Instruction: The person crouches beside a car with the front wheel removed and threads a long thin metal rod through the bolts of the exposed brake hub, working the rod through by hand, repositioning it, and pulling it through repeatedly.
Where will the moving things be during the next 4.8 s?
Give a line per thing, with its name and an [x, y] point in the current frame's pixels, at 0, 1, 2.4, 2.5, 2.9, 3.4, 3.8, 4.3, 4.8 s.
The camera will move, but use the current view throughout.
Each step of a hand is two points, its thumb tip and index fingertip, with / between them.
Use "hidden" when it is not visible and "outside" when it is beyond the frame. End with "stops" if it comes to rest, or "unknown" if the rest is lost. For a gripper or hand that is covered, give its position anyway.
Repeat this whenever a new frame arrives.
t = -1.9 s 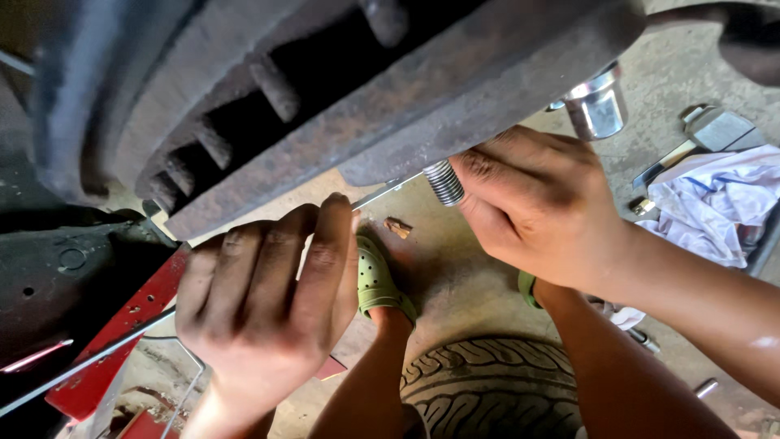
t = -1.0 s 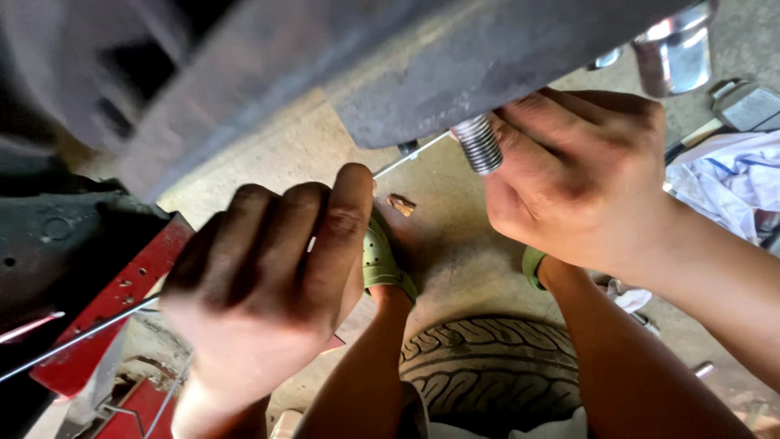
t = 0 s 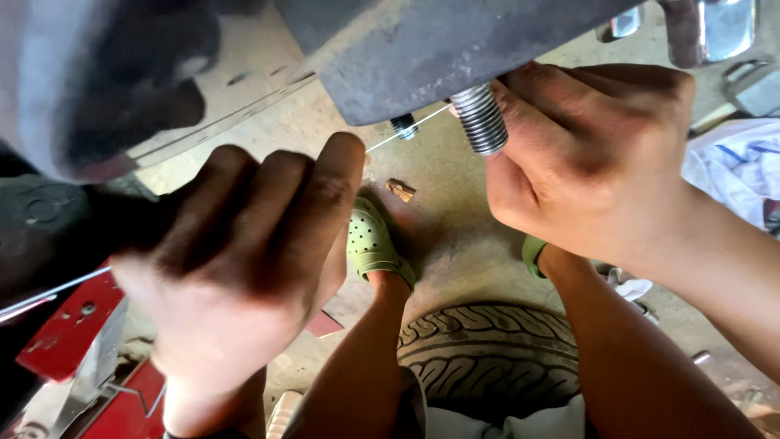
thin steel ruler: [213, 219] [212, 218] [224, 218] [225, 215] [229, 207] [215, 227] [219, 223] [218, 225] [227, 224]
left hand: [331, 163]/[343, 142] [339, 162]/[348, 139] [341, 180]/[360, 135] [346, 168]/[357, 139] [351, 156]/[363, 131] [320, 173]/[329, 149] [319, 177]/[328, 151] [319, 173]/[325, 152] [336, 178]/[343, 148]
right hand: [530, 122]/[495, 92] [494, 121]/[473, 109] [532, 96]/[476, 96] [525, 104]/[480, 102] [545, 103]/[490, 78] [524, 116]/[464, 107] [516, 108]/[463, 106] [507, 109]/[458, 116] [539, 97]/[460, 101]

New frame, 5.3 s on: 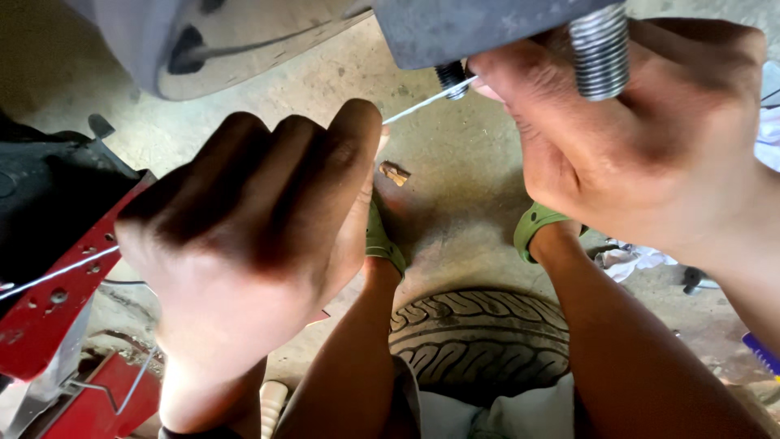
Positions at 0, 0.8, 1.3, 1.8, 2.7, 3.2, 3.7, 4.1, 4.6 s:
thin steel ruler: [232, 198] [240, 196] [257, 181] [236, 198] [248, 235] [320, 265] [418, 326] outside [392, 320]
chrome lug nut: hidden hidden hidden hidden hidden [660, 169] [630, 163] [627, 176] [614, 245]
left hand: [349, 148]/[358, 117] [346, 144]/[363, 114] [360, 149]/[375, 113] [306, 158]/[311, 146] [355, 194]/[355, 176] [395, 249]/[398, 232] [471, 354]/[474, 340] outside [432, 319]/[412, 285]
right hand: [564, 71]/[495, 69] [566, 76]/[500, 69] [582, 60]/[525, 53] [496, 94]/[498, 59] [461, 99]/[452, 104] [680, 138]/[704, 142] [623, 159]/[640, 176] [640, 184]/[658, 175] [576, 264]/[614, 212]

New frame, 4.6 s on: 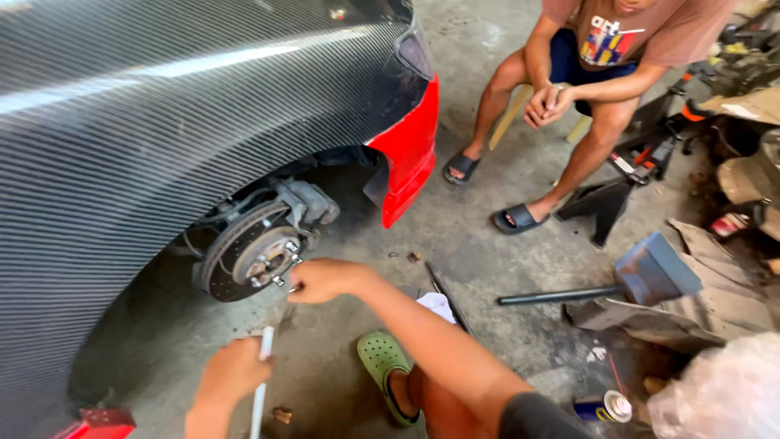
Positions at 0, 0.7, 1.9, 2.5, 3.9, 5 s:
thin steel ruler: [261, 383] [244, 339] [242, 333] [244, 334] [242, 323] [246, 322]
chrome lug nut: [295, 288] [289, 316] [273, 279] [268, 294] [287, 280] [279, 268]
left hand: [275, 362]/[266, 360] [247, 320]/[235, 320] [242, 315]/[233, 318] stops
right hand: [296, 301]/[306, 293] [280, 321]/[289, 324] [273, 271]/[275, 293] [265, 289]/[265, 302] [286, 281]/[293, 273] [288, 257]/[273, 277]

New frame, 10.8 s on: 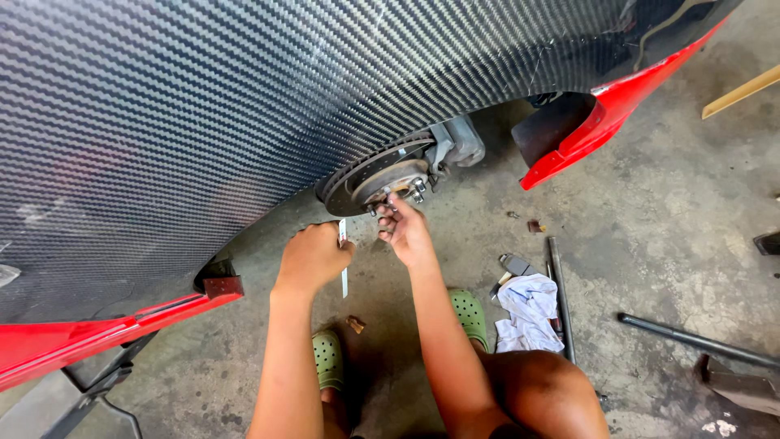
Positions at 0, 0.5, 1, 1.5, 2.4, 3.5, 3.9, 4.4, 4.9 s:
chrome lug nut: [388, 205] [391, 218] [382, 227] [377, 213] [383, 226] [373, 221] stops
right hand: [398, 196]/[387, 204] [390, 205]/[383, 209] [374, 222]/[375, 218] [369, 209]/[369, 215] [376, 224]/[377, 219] [381, 213]/[369, 226] [379, 213]/[374, 222] [389, 213]/[367, 230] [375, 214]/[367, 228]

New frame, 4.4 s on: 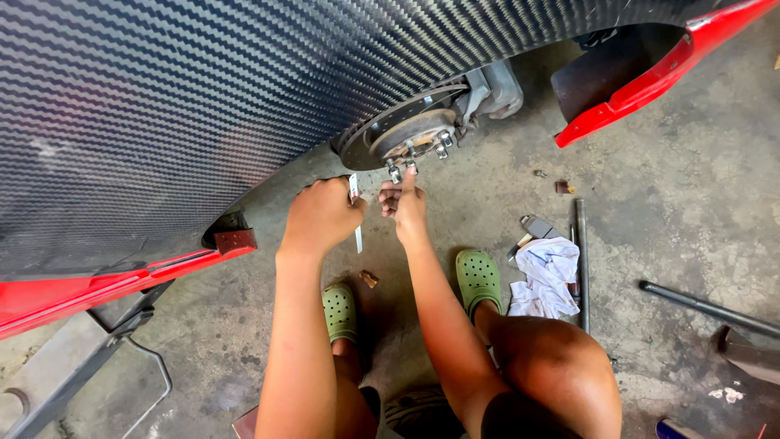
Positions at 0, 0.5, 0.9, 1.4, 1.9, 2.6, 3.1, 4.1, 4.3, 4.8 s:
thin steel ruler: [356, 213] [356, 213] [356, 212] [357, 209] [358, 190] [359, 191] [357, 191] [357, 197] [359, 204] [362, 211]
left hand: [356, 203]/[350, 200] [356, 203]/[350, 203] [358, 203]/[351, 202] [359, 196]/[353, 191] [362, 183]/[354, 176] [362, 185]/[353, 177] [361, 186]/[354, 176] [360, 187]/[351, 179] [360, 188]/[351, 181] [365, 193]/[353, 187]
right hand: [412, 167]/[387, 185] [396, 168]/[387, 183] [404, 162]/[390, 182] [386, 156]/[392, 160] [384, 158]/[392, 150] [398, 148]/[385, 168] [383, 162]/[396, 160] [403, 154]/[388, 173] [396, 155]/[387, 173] [405, 161]/[385, 182]

